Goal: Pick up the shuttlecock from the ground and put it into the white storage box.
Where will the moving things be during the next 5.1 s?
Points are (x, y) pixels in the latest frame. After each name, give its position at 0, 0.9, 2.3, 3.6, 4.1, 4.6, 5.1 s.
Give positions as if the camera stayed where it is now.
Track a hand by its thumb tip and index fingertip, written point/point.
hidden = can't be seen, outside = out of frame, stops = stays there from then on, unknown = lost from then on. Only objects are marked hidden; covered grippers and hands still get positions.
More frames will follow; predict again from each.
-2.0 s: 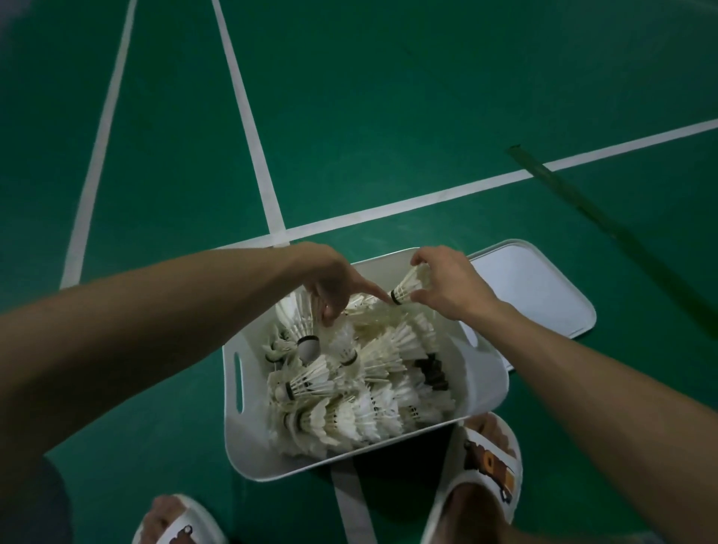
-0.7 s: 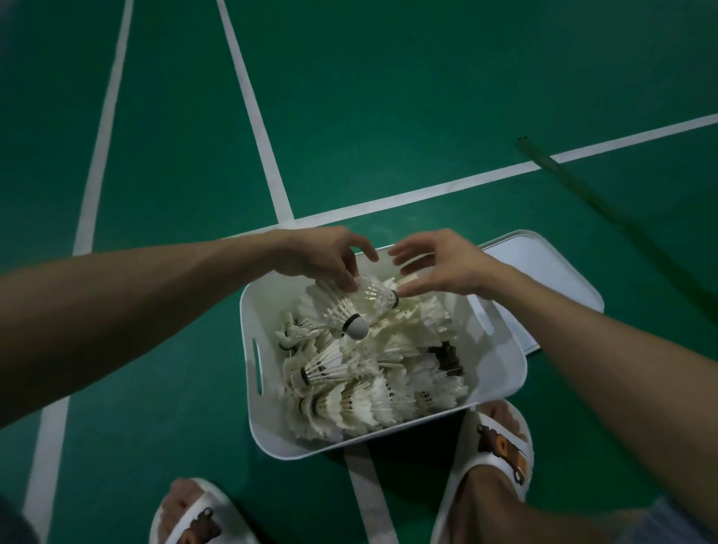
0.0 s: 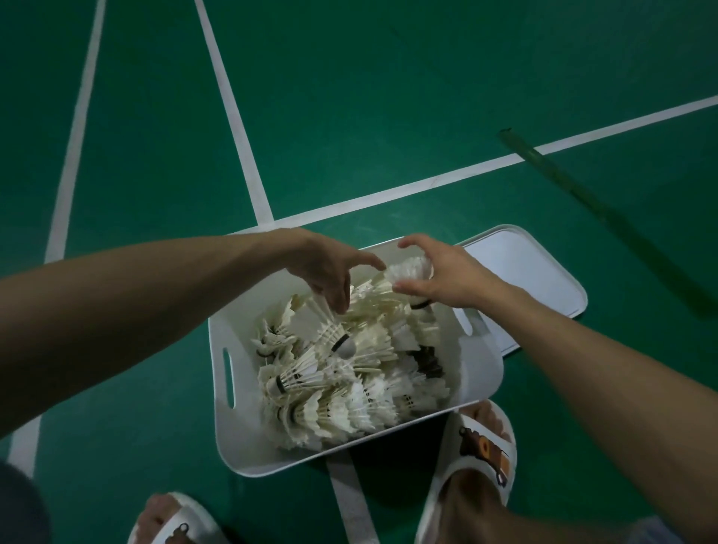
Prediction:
white feather shuttlecock: (412, 278) (418, 272) (391, 285) hidden hidden hidden hidden
white feather shuttlecock: (323, 329) (320, 331) (323, 316) (411, 289) (421, 279) (417, 262) (400, 266)
left hand: (344, 312)/(383, 263) (338, 317)/(394, 281) (331, 296)/(362, 271) (373, 291)/(413, 259) (356, 296)/(394, 264) (344, 292)/(383, 261) (337, 293)/(383, 257)
right hand: (391, 286)/(398, 241) (404, 266)/(400, 248) (387, 301)/(402, 283) (416, 309)/(407, 261) (418, 286)/(423, 257) (404, 264)/(431, 257) (388, 267)/(401, 289)

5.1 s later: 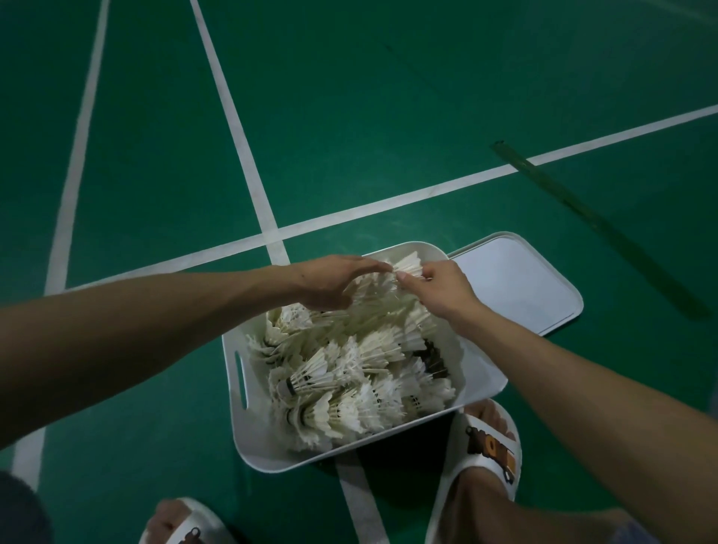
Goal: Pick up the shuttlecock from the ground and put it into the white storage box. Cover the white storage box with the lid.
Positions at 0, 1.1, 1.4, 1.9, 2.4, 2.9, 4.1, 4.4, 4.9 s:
white feather shuttlecock: (407, 270) (404, 282) (405, 288) hidden hidden hidden hidden hidden hidden
white plastic box lid: (517, 288) (517, 288) (517, 288) (517, 288) (517, 288) (517, 288) (510, 250) (539, 199) (492, 187)
left hand: (346, 297)/(391, 262) (304, 318)/(351, 290) (320, 322)/(351, 289) (350, 372)/(357, 289) (398, 308)/(392, 256) (473, 240)/(459, 210) (507, 212)/(474, 168) (526, 127)/(476, 110) (397, 166)/(396, 161)
right hand: (396, 271)/(409, 292) (387, 297)/(406, 256) (388, 299)/(404, 265) (389, 352)/(387, 293) (420, 296)/(421, 260) (506, 255)/(515, 231) (547, 219)/(620, 217) (587, 161)/(615, 176) (466, 212)/(495, 210)

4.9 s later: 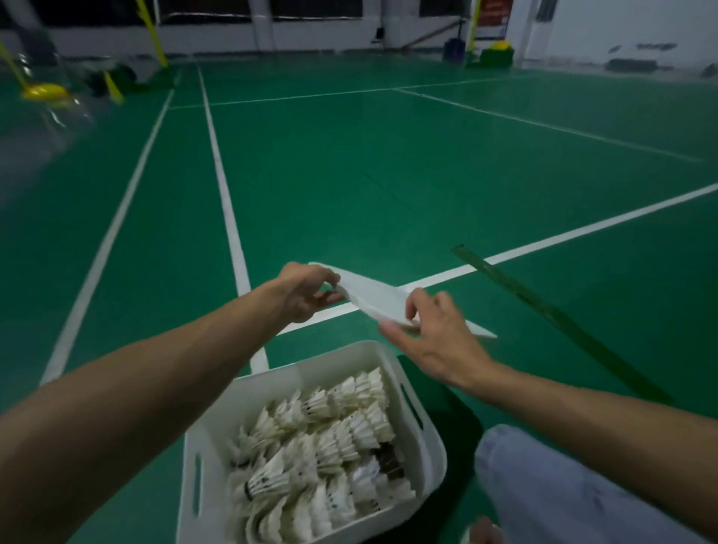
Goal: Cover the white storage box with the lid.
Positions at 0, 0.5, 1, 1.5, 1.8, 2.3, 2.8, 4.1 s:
white plastic box lid: (390, 302) (314, 409) (318, 436) (312, 439) (315, 440) (312, 440) stops
left hand: (335, 283)/(336, 279) (197, 403)/(217, 348) (202, 459)/(185, 408) (197, 501)/(189, 455) (204, 499)/(190, 443) (241, 541)/(212, 437) outside/(227, 422) (275, 498)/(242, 424)
right hand: (378, 320)/(405, 317) (369, 368)/(383, 328) (392, 413)/(403, 373) (390, 427)/(393, 384) (395, 427)/(404, 372) (389, 448)/(395, 371) (398, 488)/(396, 375) (322, 475)/(339, 390)

